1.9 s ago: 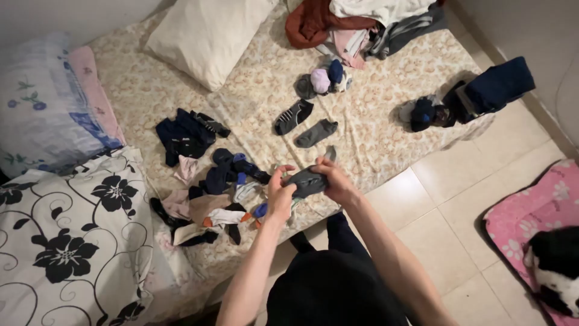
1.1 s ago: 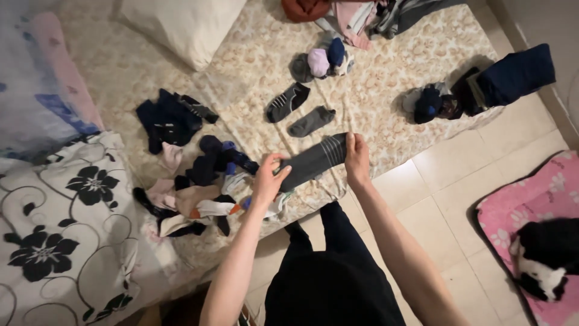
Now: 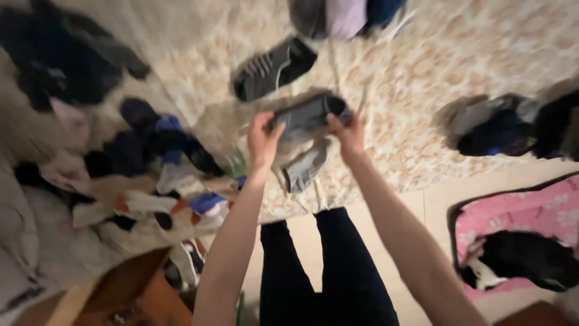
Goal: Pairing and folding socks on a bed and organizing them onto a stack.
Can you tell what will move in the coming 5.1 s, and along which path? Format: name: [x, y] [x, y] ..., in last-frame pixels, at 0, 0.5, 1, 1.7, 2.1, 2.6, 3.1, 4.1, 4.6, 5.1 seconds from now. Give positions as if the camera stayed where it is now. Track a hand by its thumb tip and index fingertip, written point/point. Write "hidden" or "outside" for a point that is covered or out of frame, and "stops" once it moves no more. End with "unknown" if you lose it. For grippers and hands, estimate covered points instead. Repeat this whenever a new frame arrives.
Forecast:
navy sock: [140, 118] [140, 118] [140, 116] outside [110, 270] [143, 278] outside [157, 316] [107, 239] [152, 216]
left hand: [283, 126]/[272, 115] [234, 146]/[223, 137] [136, 113]/[118, 112] outside [84, 277]/[103, 259] [108, 300]/[121, 289] [102, 319]/[98, 305] [173, 305]/[171, 276] [62, 234]/[82, 225] [116, 179]/[111, 172]
right hand: [329, 117]/[336, 110] [296, 141]/[300, 135] [211, 178]/[213, 172] [112, 243]/[116, 212] [108, 275]/[104, 260] [156, 270]/[156, 255] outside outside [100, 252]/[116, 237] [152, 193]/[163, 191]

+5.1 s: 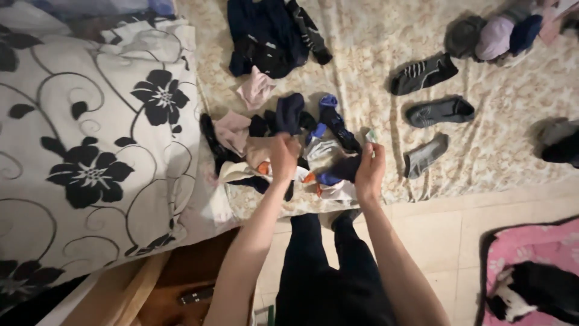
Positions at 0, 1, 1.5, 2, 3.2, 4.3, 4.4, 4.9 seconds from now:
navy sock: [344, 169] [385, 167] [475, 226] [473, 257] [407, 180] [539, 25] [531, 30] [524, 31]
navy sock: [289, 113] [372, 152] [451, 198] [452, 233] [401, 174] [536, 26] [529, 30] [524, 31]
left hand: [295, 141]/[287, 136] [355, 198]/[351, 172] [480, 253]/[462, 237] [507, 293]/[502, 275] [424, 169]/[412, 183] [471, 99]/[467, 101] [460, 100]/[457, 103] [374, 106]/[370, 107]
right hand: [371, 143]/[370, 146] [458, 171]/[441, 164] [481, 290]/[489, 279] [497, 289]/[565, 263] [432, 177]/[416, 169] [527, 50]/[549, 19] [512, 60]/[532, 28] [438, 72]/[451, 64]

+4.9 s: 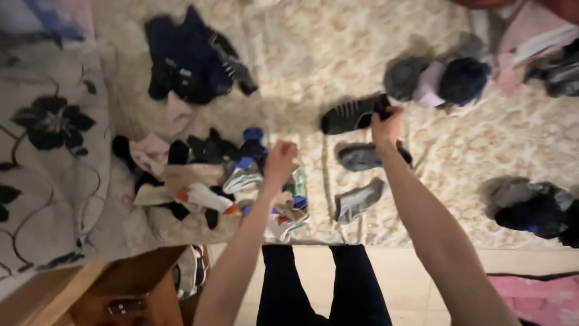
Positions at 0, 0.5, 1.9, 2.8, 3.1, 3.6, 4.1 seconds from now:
black sock with white stripes: [356, 114] [313, 127] [467, 304] [532, 279] [565, 293] [578, 229] hidden
black sock with white stripes: [233, 63] [229, 65] [464, 287] [530, 278] [565, 293] [578, 229] hidden
left hand: [294, 146]/[293, 145] [251, 94]/[245, 86] outside outside outside [557, 245]/[548, 239] [442, 187]/[439, 183]
right hand: [375, 114]/[391, 107] [323, 130]/[327, 127] [498, 319]/[471, 304] [553, 294]/[557, 289] outside [538, 227]/[566, 224] [462, 208]/[462, 195]

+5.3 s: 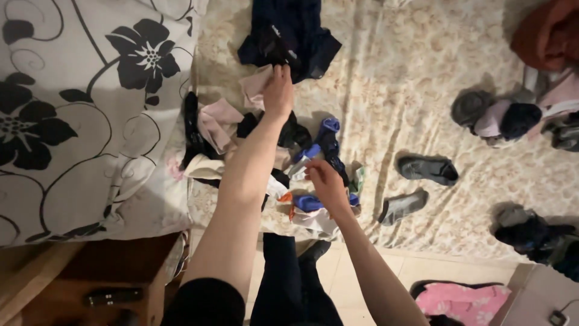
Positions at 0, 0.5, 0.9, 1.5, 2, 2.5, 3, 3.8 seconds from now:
black sock with white specks: [279, 50] [314, 142] [346, 175] [354, 205] [385, 278] [394, 277] [331, 223] [308, 209]
tan sock: hidden [246, 156] [246, 156] [275, 121] [331, 201] [368, 142] [364, 134] [364, 134]
cream sock: [204, 168] [204, 168] [204, 168] [204, 168] [204, 168] [204, 168] [204, 168] [258, 184]
long navy sock: [208, 182] [208, 182] [208, 182] [208, 182] [208, 182] [208, 182] [208, 182] [245, 202]
left hand: [285, 80]/[283, 63] [310, 161]/[315, 155] [289, 163]/[285, 172] [273, 141]/[266, 131] [330, 216]/[321, 199] [381, 181]/[364, 151] [296, 217]/[293, 208] [239, 203]/[231, 188]
right hand: [312, 170]/[308, 166] [355, 147]/[318, 151] [362, 168]/[367, 155] [364, 207]/[374, 203] [402, 278]/[407, 274] [408, 280]/[419, 275] [381, 228]/[379, 226] [329, 210]/[330, 202]

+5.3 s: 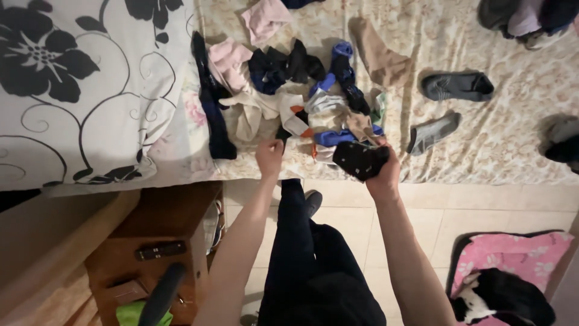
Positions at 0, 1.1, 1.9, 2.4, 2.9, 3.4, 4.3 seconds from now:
black sock with white specks: [360, 160] [355, 145] [367, 140] [441, 164] [476, 196] [515, 212] [569, 184]
black sock with white specks: [291, 63] [282, 64] [348, 116] [457, 144] [485, 204] [524, 219] [574, 185]
left hand: [281, 143]/[280, 142] [294, 83]/[289, 77] [337, 102]/[338, 82] [490, 202]/[473, 182] [493, 198]/[480, 191] [561, 196]/[566, 206] outside
right hand: [387, 144]/[380, 140] [369, 151]/[376, 135] [399, 138]/[401, 129] [476, 181]/[475, 175] [513, 224]/[513, 214] [574, 261]/outside outside

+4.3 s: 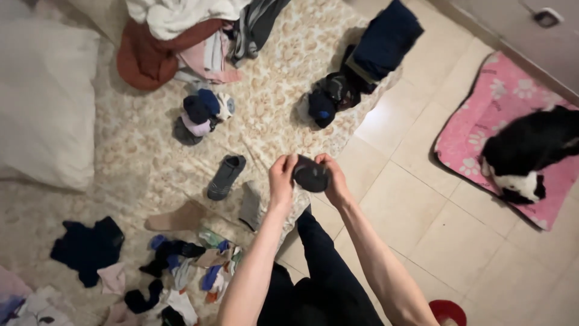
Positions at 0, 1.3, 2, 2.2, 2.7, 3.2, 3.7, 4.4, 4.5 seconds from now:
black sock with white specks: [310, 174] [313, 129] stops
black sock with white specks: [310, 174] [313, 129] stops
black sock with light logo: [185, 249] [185, 249] [183, 250] [161, 296] outside outside outside outside outside
left hand: [293, 155]/[298, 164] [235, 217]/[235, 215] [200, 325]/[203, 322] outside outside outside outside outside outside
right hand: [323, 166]/[319, 165] [245, 206]/[242, 204] [201, 264]/[207, 261] [182, 307]/[179, 304] outside/[167, 322] [159, 312]/[155, 313] outside outside outside

